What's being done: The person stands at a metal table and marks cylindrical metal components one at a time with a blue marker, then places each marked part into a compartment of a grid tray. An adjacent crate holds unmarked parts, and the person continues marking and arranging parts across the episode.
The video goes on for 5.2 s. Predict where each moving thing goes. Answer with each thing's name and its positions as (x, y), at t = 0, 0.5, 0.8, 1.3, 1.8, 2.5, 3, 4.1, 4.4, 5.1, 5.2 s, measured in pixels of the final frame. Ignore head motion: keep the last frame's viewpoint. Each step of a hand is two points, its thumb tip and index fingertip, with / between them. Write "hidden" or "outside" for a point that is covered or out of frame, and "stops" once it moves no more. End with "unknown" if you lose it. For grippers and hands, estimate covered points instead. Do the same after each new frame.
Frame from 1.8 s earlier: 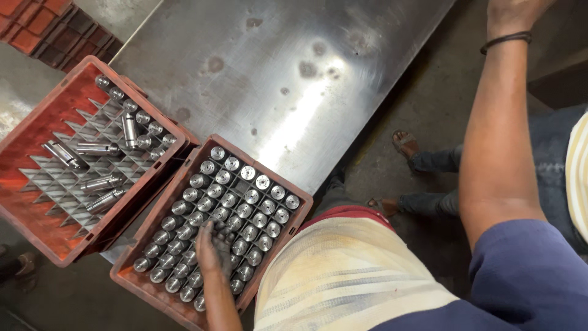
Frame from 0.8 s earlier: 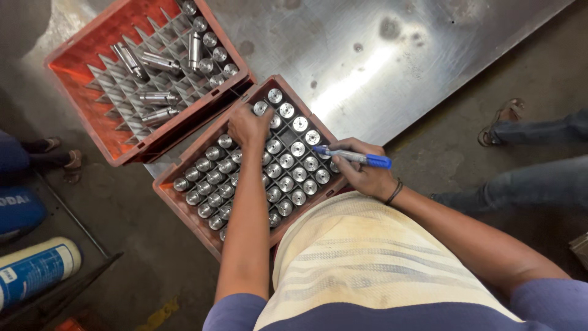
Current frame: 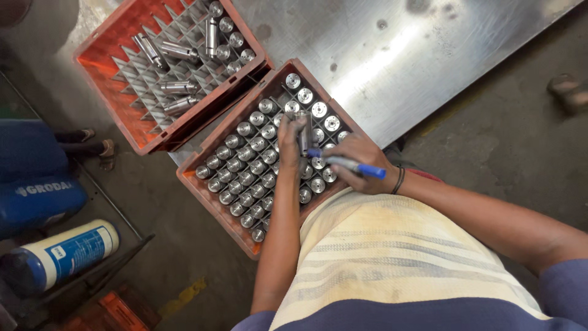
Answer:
blue marker: (347, 164) (357, 149) (358, 146) (340, 154) (347, 145) (349, 142) (347, 157) (359, 147) (357, 144) (379, 140) (366, 154)
steel cylindrical part: (304, 136) (281, 96) stops
steel cylindrical part: (293, 81) (293, 81) (292, 82) (297, 120) (304, 127) (291, 82) stops
steel cylindrical part: (292, 108) (292, 108) hidden hidden hidden (293, 109) (286, 122) (296, 123) (297, 116) hidden hidden
steel cylindrical part: (319, 109) (319, 109) (319, 109) (319, 109) (319, 109) (319, 109) (319, 109) (319, 109) (319, 109) (303, 110) (297, 110)
left hand: (298, 116)/(302, 111) (285, 99)/(273, 91) (304, 85)/(285, 82) (276, 102)/(297, 102) (298, 111)/(300, 107) (304, 112)/(283, 107) (274, 108)/(284, 100) (313, 125)/(295, 110) (317, 126)/(300, 115) (292, 105)/(293, 100) (275, 103)/(295, 98)
right hand: (334, 164)/(328, 154) (341, 150)/(336, 138) (343, 148)/(338, 135) (328, 155)/(322, 144) (331, 152)/(326, 141) (337, 144)/(333, 132) (335, 156)/(329, 145) (345, 148)/(341, 133) (342, 145)/(337, 133) (360, 141)/(356, 130) (353, 152)/(348, 140)

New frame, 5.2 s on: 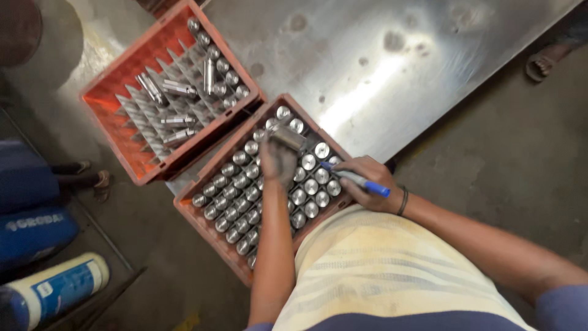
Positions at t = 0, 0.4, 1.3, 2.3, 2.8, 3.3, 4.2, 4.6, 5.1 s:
blue marker: (356, 178) (350, 176) (347, 172) (364, 162) (342, 182) (350, 169) (344, 192) (347, 196) (369, 173)
steel cylindrical part: (289, 139) (305, 153) (284, 141) hidden hidden hidden hidden hidden hidden
steel cylindrical part: (296, 125) (296, 125) (296, 125) (281, 127) (300, 149) (288, 133) (294, 125) stops
left hand: (268, 133)/(287, 128) (292, 140)/(307, 140) (296, 141)/(273, 130) (283, 121)/(279, 116) (283, 140)/(298, 135) (294, 135)/(285, 128) (291, 141)/(305, 141) (304, 148)/(308, 147) (326, 165)/(304, 153)
right hand: (343, 177)/(337, 166) (334, 181)/(329, 175) (334, 173)/(329, 162) (346, 163)/(341, 152) (328, 184)/(322, 172) (334, 170)/(329, 159) (334, 189)/(329, 180) (336, 192)/(331, 185) (353, 170)/(350, 159)

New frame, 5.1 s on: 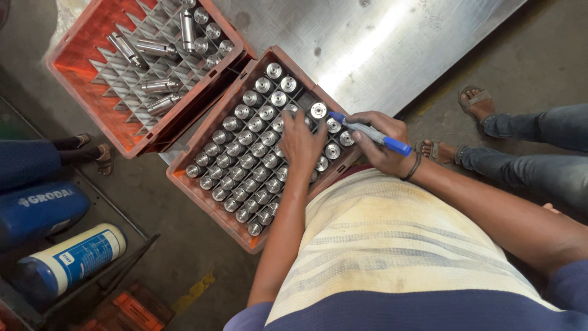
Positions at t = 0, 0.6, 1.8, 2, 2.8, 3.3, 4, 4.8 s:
blue marker: (370, 132) (356, 138) (360, 163) (356, 156) (378, 144) (376, 140) (370, 141) (361, 164)
steel cylindrical part: hidden hidden hidden hidden hidden hidden (325, 143) (304, 117)
left hand: (326, 127)/(301, 114) (297, 99)/(316, 98) (302, 114)/(306, 110) (299, 107)/(319, 113) (337, 144)/(320, 131) (332, 150)/(318, 132) (329, 143)/(315, 137) (286, 104)/(304, 101)
right hand: (353, 131)/(350, 119) (343, 141)/(336, 127) (346, 157)/(340, 148) (343, 155)/(338, 143) (364, 141)/(360, 130) (361, 138)/(356, 126) (355, 140)/(350, 128) (349, 159)/(344, 149)

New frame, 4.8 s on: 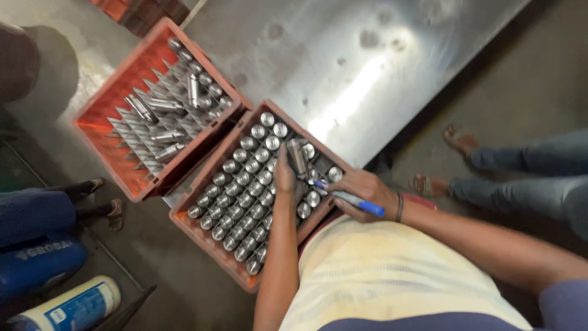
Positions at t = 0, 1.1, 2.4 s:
blue marker: (349, 198) (363, 178) (388, 148)
steel cylindrical part: (297, 158) (310, 178) hidden
left hand: (280, 147)/(297, 144) (333, 193)/(312, 193) (306, 142)/(291, 132)
right hand: (338, 194)/(332, 185) (350, 176)/(345, 166) (374, 151)/(368, 138)

